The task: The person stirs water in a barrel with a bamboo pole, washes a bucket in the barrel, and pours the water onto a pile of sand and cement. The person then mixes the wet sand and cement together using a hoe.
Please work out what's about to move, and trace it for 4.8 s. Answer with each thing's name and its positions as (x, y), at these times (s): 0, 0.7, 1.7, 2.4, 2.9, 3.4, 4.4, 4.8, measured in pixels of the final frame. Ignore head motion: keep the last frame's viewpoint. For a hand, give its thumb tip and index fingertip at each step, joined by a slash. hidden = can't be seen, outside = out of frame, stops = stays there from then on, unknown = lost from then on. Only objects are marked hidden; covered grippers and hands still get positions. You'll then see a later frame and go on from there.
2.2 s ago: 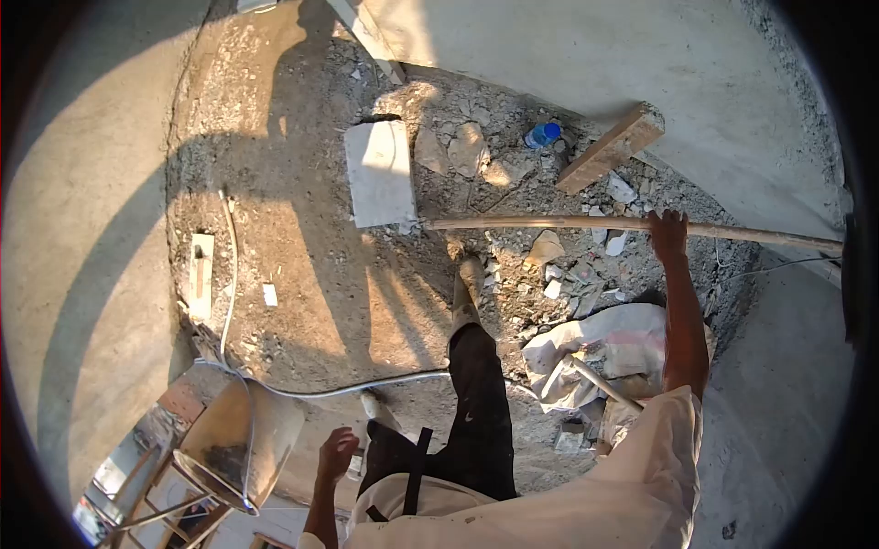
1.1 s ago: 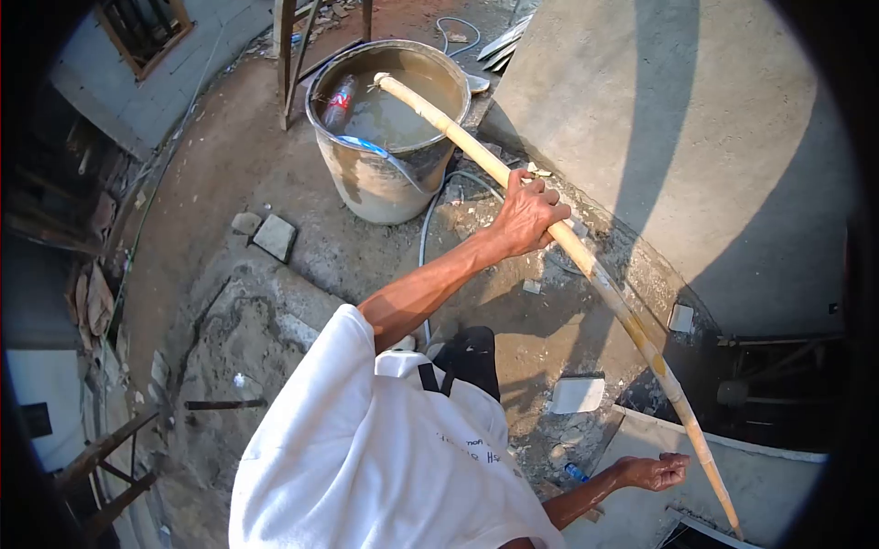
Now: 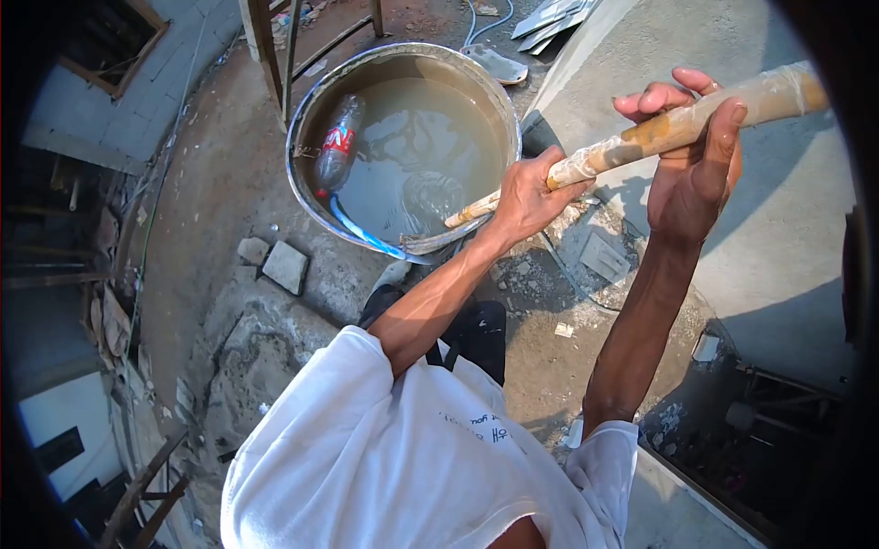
long bamboo pole: (611, 152) (480, 136) (520, 172) (506, 202) (501, 196) (506, 201) (510, 201) (510, 190)
left hand: (591, 192)/(572, 169) (474, 183)/(471, 175) (496, 204)/(492, 201) (499, 202)/(482, 217) (500, 206)/(477, 217) (506, 203)/(481, 213) (520, 199)/(512, 198) (533, 199)/(507, 201)
right hand: (757, 122)/(689, 73) (472, 37)/(484, 26) (594, 44)/(569, 85) (595, 114)/(580, 160) (589, 121)/(590, 142) (642, 174)/(665, 208) (605, 117)/(597, 165) (656, 151)/(621, 154)

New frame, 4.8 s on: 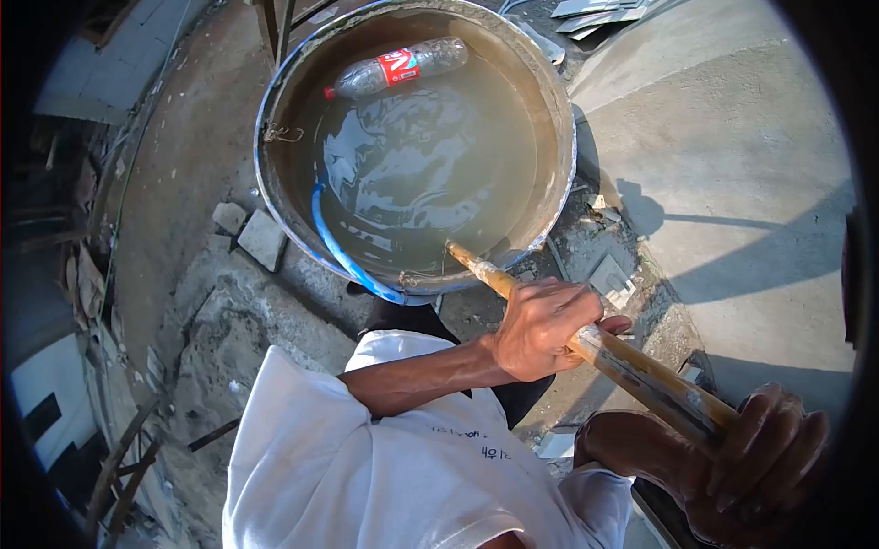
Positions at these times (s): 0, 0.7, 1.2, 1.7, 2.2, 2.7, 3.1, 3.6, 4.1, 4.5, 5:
long bamboo pole: (611, 354) (621, 356) (622, 357) (646, 391) (620, 393) (631, 359) (598, 419) outside (722, 437) (635, 445) hidden
left hand: (618, 326)/(583, 323) (595, 341)/(603, 322) (596, 326)/(611, 306) (643, 373)/(634, 359) (609, 334)/(602, 327) (609, 339)/(609, 329) (589, 396)/(598, 379) outside/(643, 506) (418, 256)/(404, 250) (411, 243)/(398, 251) (391, 216)/(397, 192)

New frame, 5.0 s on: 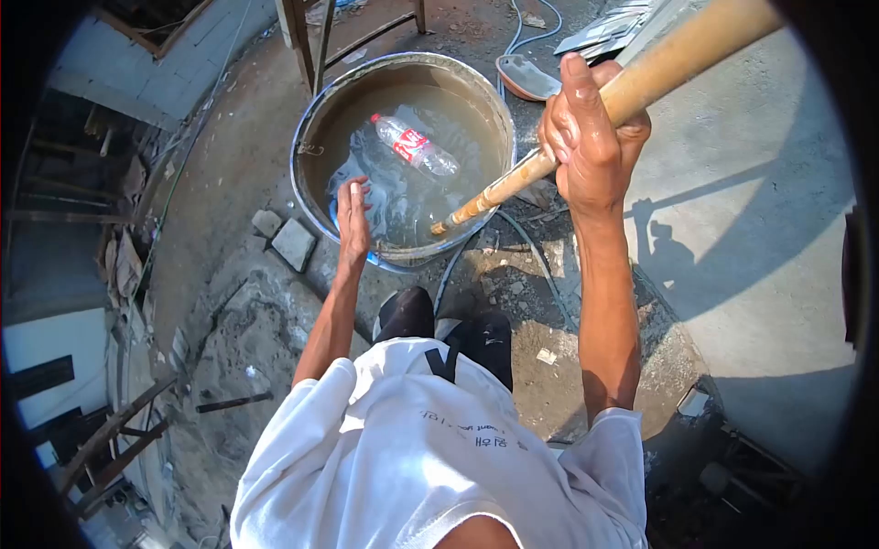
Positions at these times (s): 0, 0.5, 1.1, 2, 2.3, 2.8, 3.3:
long bamboo pole: (597, 117) (609, 373) (262, 255) (358, 446) (333, 435) (234, 309) (217, 267)
left hand: (355, 184)/(367, 177) (718, 450)/(738, 377) unknown
right hand: (569, 68)/(579, 102) (671, 237)/(656, 257) (305, 223)/(337, 223) (357, 336)/(370, 335) (334, 337)/(352, 328) (256, 331)/(259, 295) (428, 215)/(436, 205)

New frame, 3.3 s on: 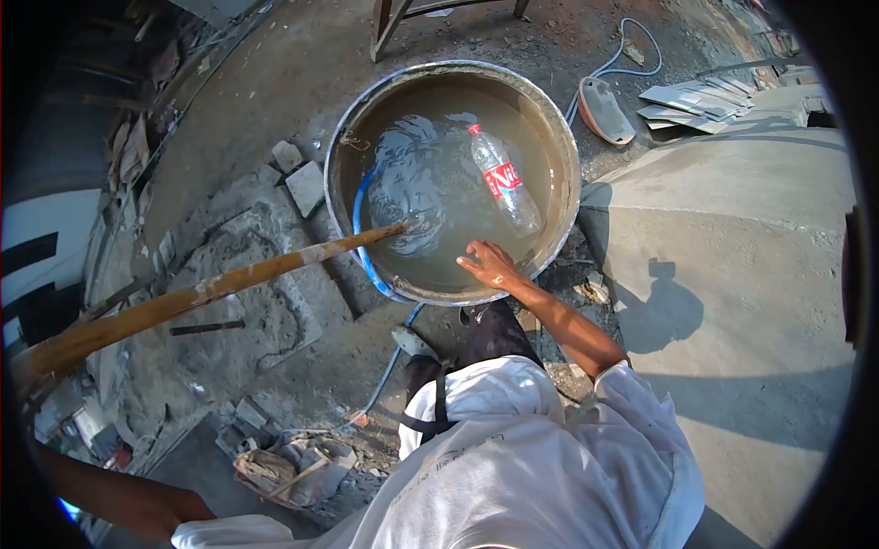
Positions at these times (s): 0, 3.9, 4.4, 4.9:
long bamboo pole: (227, 284) hidden hidden (358, 221)

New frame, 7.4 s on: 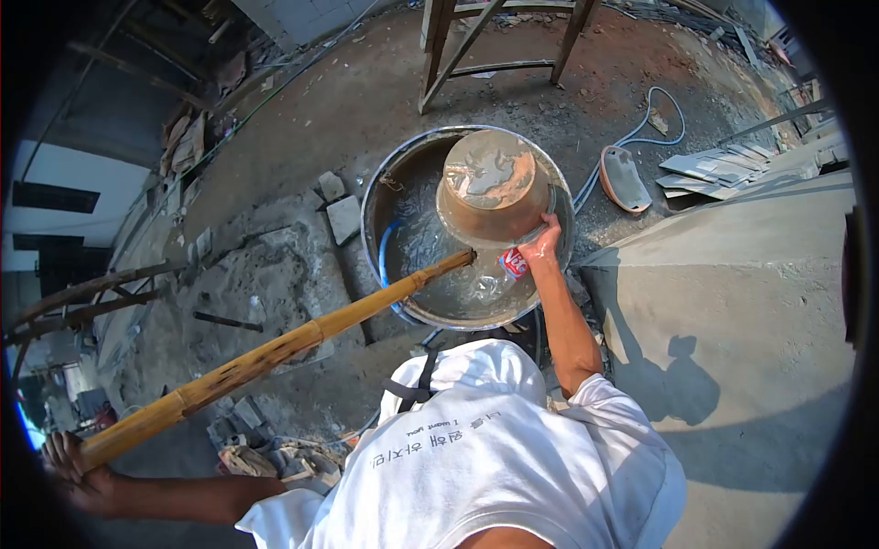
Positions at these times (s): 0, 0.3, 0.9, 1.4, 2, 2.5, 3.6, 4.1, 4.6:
long bamboo pole: (295, 340) (280, 343) (236, 478) outside outside outside outside outside outside
cement-stained orange bucket: (492, 188) (525, 170) (496, 180) (429, 198) (340, 234) (285, 319) (244, 460) (255, 463) (239, 515)
right hand: (544, 208)/(530, 197) (579, 207)/(564, 184) (550, 213)/(539, 198) (466, 229)/(466, 213) (379, 234)/(378, 217) (304, 320)/(304, 302) (239, 467)/(241, 457) (255, 465)/(257, 454) (258, 519)/(253, 515)

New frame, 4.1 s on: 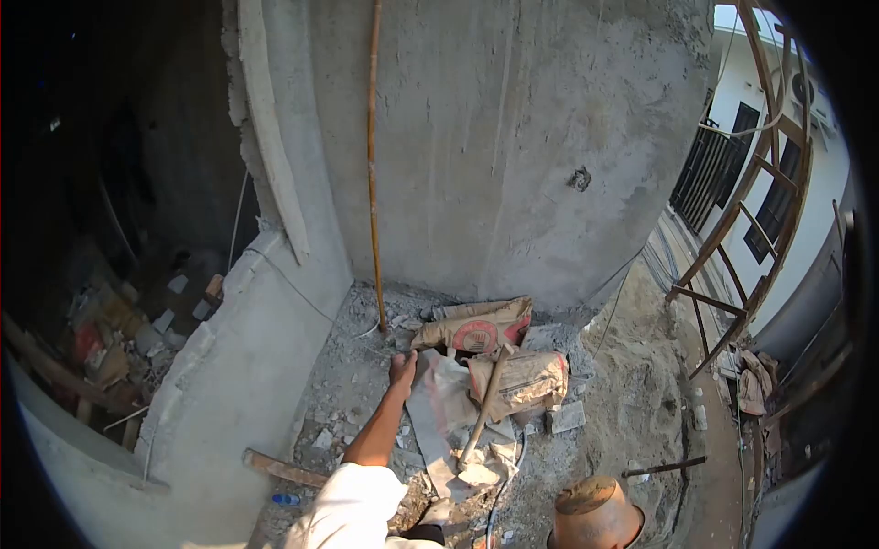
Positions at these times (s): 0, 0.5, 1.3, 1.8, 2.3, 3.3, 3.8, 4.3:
cement-stained orange bucket: (596, 517) outside hidden hidden hidden hidden hidden hidden
left hand: (416, 349)/(407, 352) outside unknown
right hand: (613, 546)/(612, 538) outside unknown

